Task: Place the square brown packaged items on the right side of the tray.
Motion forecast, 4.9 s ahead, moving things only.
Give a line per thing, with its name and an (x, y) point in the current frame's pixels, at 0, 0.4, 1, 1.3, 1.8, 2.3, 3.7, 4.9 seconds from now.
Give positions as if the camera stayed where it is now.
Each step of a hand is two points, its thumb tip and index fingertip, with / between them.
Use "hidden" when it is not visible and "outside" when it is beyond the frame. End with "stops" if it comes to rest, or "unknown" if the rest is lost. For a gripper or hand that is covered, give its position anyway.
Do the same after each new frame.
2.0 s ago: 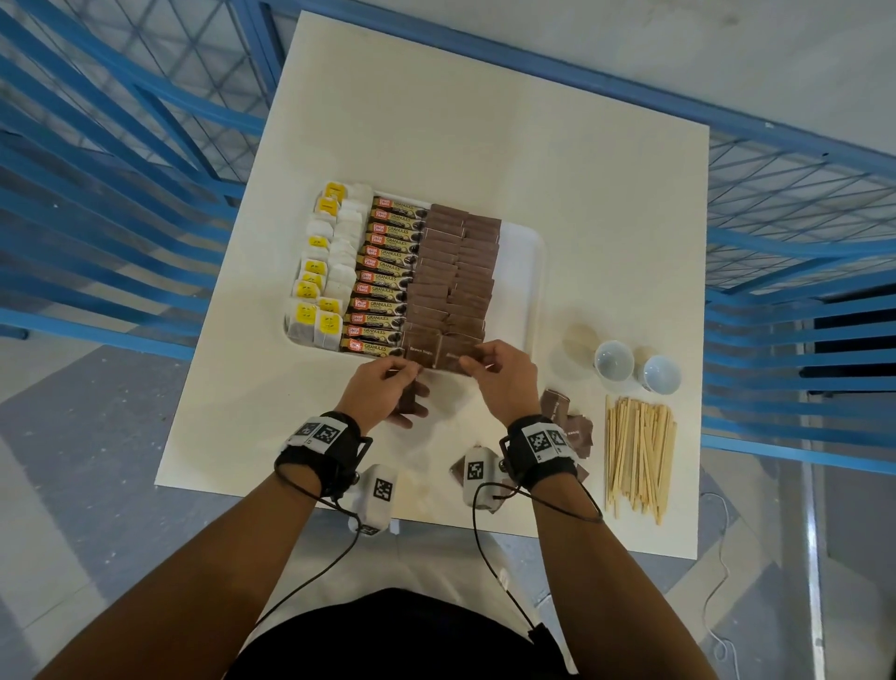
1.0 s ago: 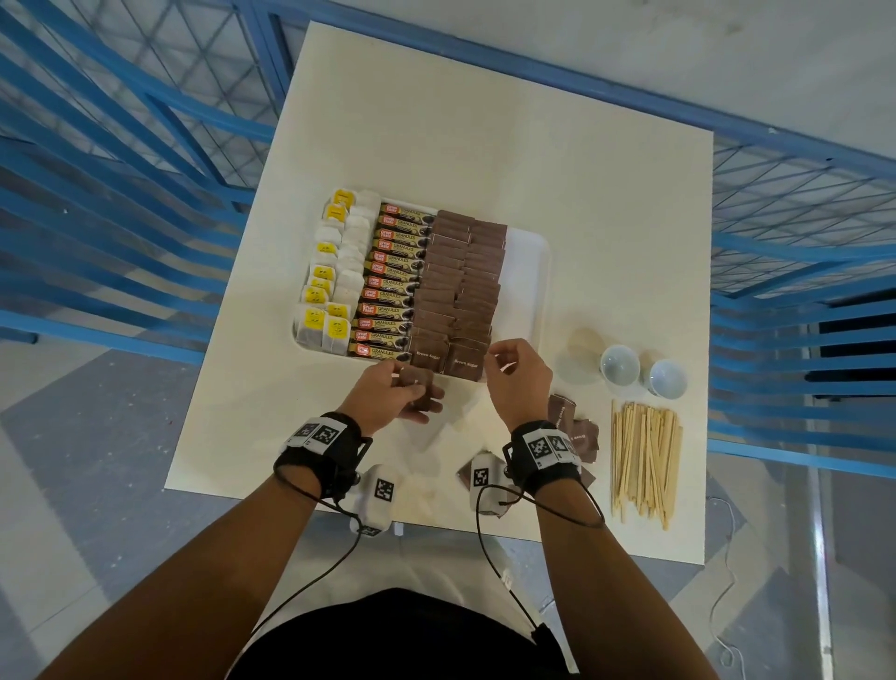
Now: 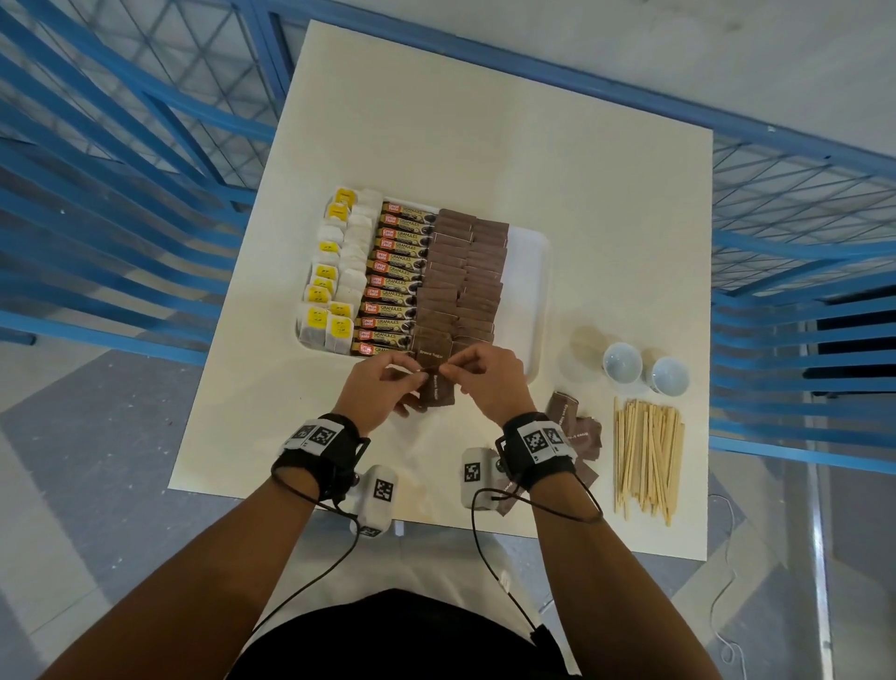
square brown sugar packet: (437, 387) (436, 369) (431, 351) stops
bunch of brown sugar packets: (577, 429) (577, 429) (577, 429) (577, 429) (573, 438) (570, 446) (559, 420) (425, 353)
left hand: (421, 375)/(416, 372) (417, 378)/(407, 379) (398, 377)/(395, 387) (403, 376)/(400, 385) (486, 425)/(476, 418) (513, 501)/(513, 452) (479, 423)/(457, 421) (426, 358)/(426, 336)
right hand: (444, 366)/(450, 364) (445, 378)/(450, 375) (439, 356)/(450, 353) (448, 354)/(460, 350) (537, 404)/(535, 399) (557, 472)/(568, 420) (563, 418)/(570, 422) (460, 344)/(455, 353)

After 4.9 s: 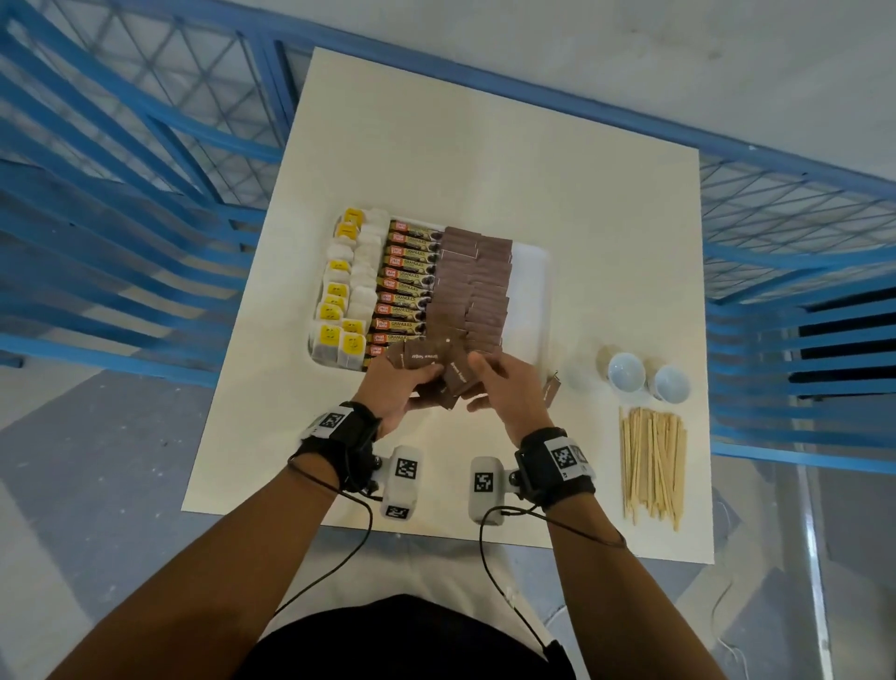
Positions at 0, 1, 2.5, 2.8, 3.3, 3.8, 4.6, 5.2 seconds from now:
bunch of brown sugar packets: (442, 367) (423, 377) (415, 380) (410, 378) (402, 366) (402, 375) (397, 381) (411, 371)
square brown sugar packet: (461, 372) (482, 346) hidden hidden hidden (481, 348) stops
square brown sugar packet: hidden hidden (442, 363) (445, 347) (442, 348) (449, 330) (446, 337) hidden
left hand: (439, 372)/(437, 351) (431, 380)/(426, 363) (428, 365)/(422, 356) (427, 362)/(418, 352) (421, 356)/(414, 344) (416, 358)/(406, 350) (410, 366)/(404, 357) (419, 370)/(415, 349)
right hand: (473, 357)/(468, 367) (483, 335)/(486, 334) (438, 344)/(435, 341) (446, 336)/(445, 329) (450, 342)/(450, 332) (462, 316)/(461, 312) (453, 329)/(454, 328) (446, 332)/(444, 328)

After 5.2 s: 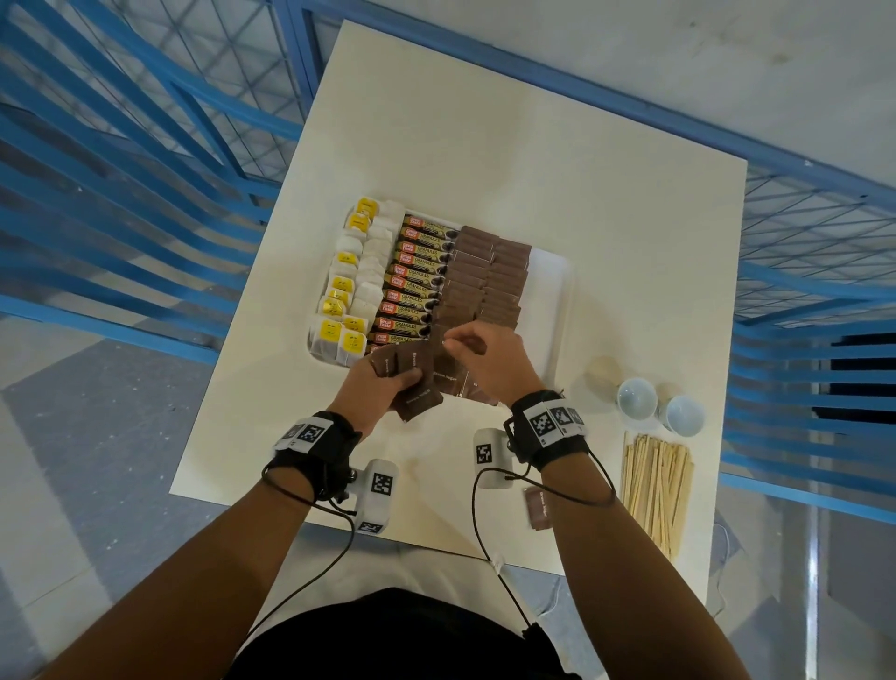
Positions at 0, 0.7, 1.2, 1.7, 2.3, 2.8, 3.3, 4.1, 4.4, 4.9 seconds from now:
bunch of brown sugar packets: (409, 379) (417, 381) (408, 374) (409, 373) (419, 356) (424, 356) (427, 352) (427, 360) (429, 356) (443, 360)
square brown sugar packet: hidden (446, 338) (457, 315) stops
square brown sugar packet: hidden hidden hidden hidden hidden (459, 356) (467, 349) (494, 322) (494, 323) (497, 314)
left hand: (418, 377)/(416, 354) (431, 369)/(433, 359) (419, 361)/(421, 351) (418, 360)/(424, 352) (427, 358)/(432, 338) (445, 355)/(441, 342) (444, 346)/(447, 338) (424, 349)/(437, 338) (440, 341)/(444, 342) (469, 354)/(455, 349)
right hand: (449, 341)/(448, 336) (454, 342)/(457, 335) (468, 311)/(466, 304) (467, 304)/(464, 299) (458, 321)/(457, 321) (463, 340)/(467, 337) (480, 350)/(485, 345) (507, 318)/(515, 318) (511, 316)/(520, 319) (464, 334)/(465, 338)

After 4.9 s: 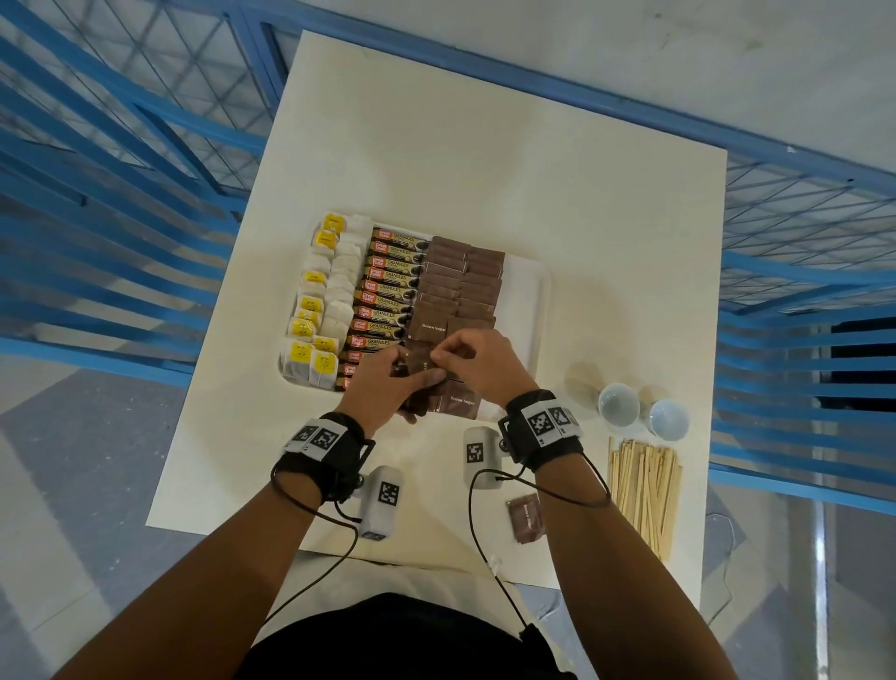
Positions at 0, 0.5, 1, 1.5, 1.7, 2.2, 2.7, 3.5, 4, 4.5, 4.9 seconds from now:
bunch of brown sugar packets: (414, 379) (413, 380) (398, 368) (389, 369) (388, 368) (398, 360) hidden hidden hidden hidden hidden
square brown sugar packet: hidden (430, 361) (438, 307) (438, 296) stops
square brown sugar packet: hidden hidden hidden hidden hidden hidden (416, 360) (438, 342) (474, 305) stops
left hand: (440, 371)/(427, 366) (416, 353)/(420, 355) (395, 347)/(411, 343) (386, 358)/(400, 345) (386, 358)/(400, 345) (401, 358)/(397, 339) (406, 342)/(408, 353) (420, 349)/(423, 346) (419, 348)/(427, 351) (418, 348)/(423, 350) (440, 361)/(446, 362)
right hand: (435, 350)/(437, 353) (437, 359)/(441, 356) (447, 305)/(453, 304) (441, 294)/(448, 293) (439, 296)/(447, 290) (442, 296)/(442, 296) (435, 341)/(435, 344) (450, 336)/(454, 336) (481, 303)/(484, 308) (478, 302)/(488, 298) (508, 331)/(503, 329)

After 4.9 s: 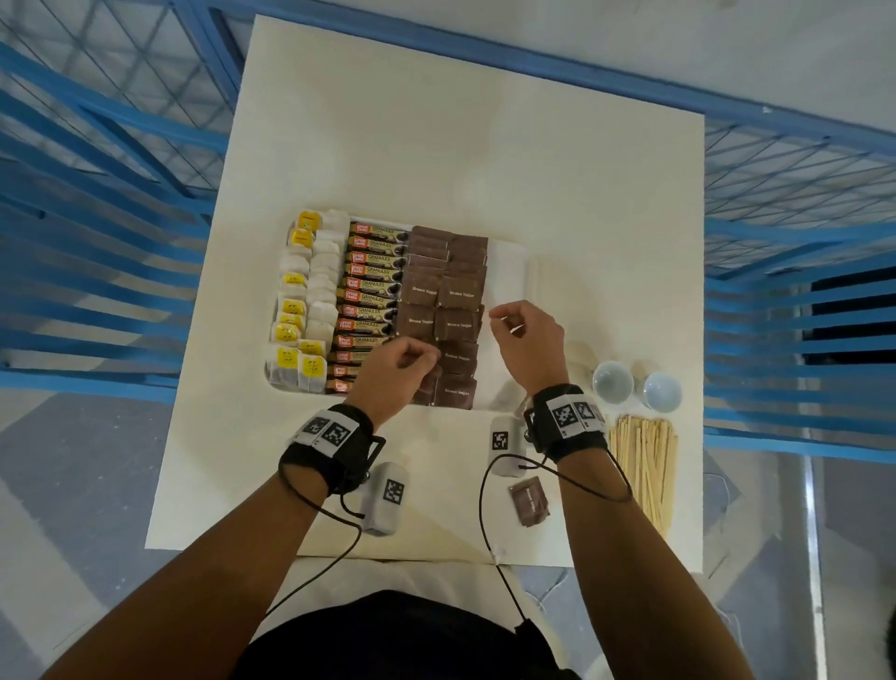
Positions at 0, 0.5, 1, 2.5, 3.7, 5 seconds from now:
square brown sugar packet: (529, 501) (528, 503) (522, 484) (445, 324) (465, 262) (465, 263)
square brown sugar packet: hidden (531, 407) (531, 407) hidden (409, 320) (424, 307)
left hand: (431, 354)/(436, 354) (515, 480)/(517, 469) (507, 481)/(512, 464) (429, 323)/(431, 331) (416, 322)/(418, 303) (410, 296)/(417, 295)
right hand: (496, 317)/(491, 316) (541, 483)/(541, 473) (510, 493)/(520, 485) (454, 312)/(449, 309) (478, 267)/(483, 269) (440, 297)/(442, 296)

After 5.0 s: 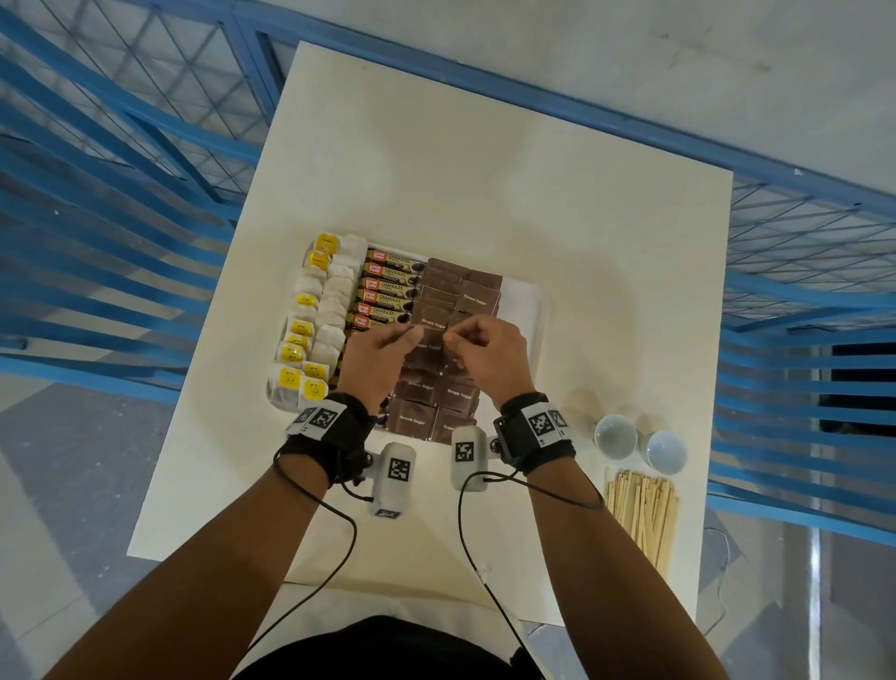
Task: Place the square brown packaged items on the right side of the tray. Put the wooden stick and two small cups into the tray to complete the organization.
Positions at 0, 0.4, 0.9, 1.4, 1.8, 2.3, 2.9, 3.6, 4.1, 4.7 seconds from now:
bundle of wooden sticks: (645, 517) (645, 517) (645, 517) (645, 517) (645, 517) (645, 517) (623, 515) (602, 499) stops
square brown sugar packet: (431, 344) (426, 328) (439, 290) stops
left hand: (418, 332)/(425, 331) (402, 315)/(406, 325) (391, 330)/(395, 339) (392, 332)/(398, 340) (406, 341)/(411, 343) (495, 446)/(505, 450) (616, 524)/(621, 527) (628, 526)/(625, 532) (609, 535)/(604, 531) (636, 477)/(647, 514)
right hand: (448, 336)/(450, 335) (442, 328)/(447, 327) (447, 288)/(452, 286) (454, 290)/(463, 287) (459, 313)/(458, 311) (537, 478)/(537, 477) (622, 523)/(679, 530) (615, 545)/(621, 527) (608, 537)/(610, 529) (589, 527)/(603, 487)

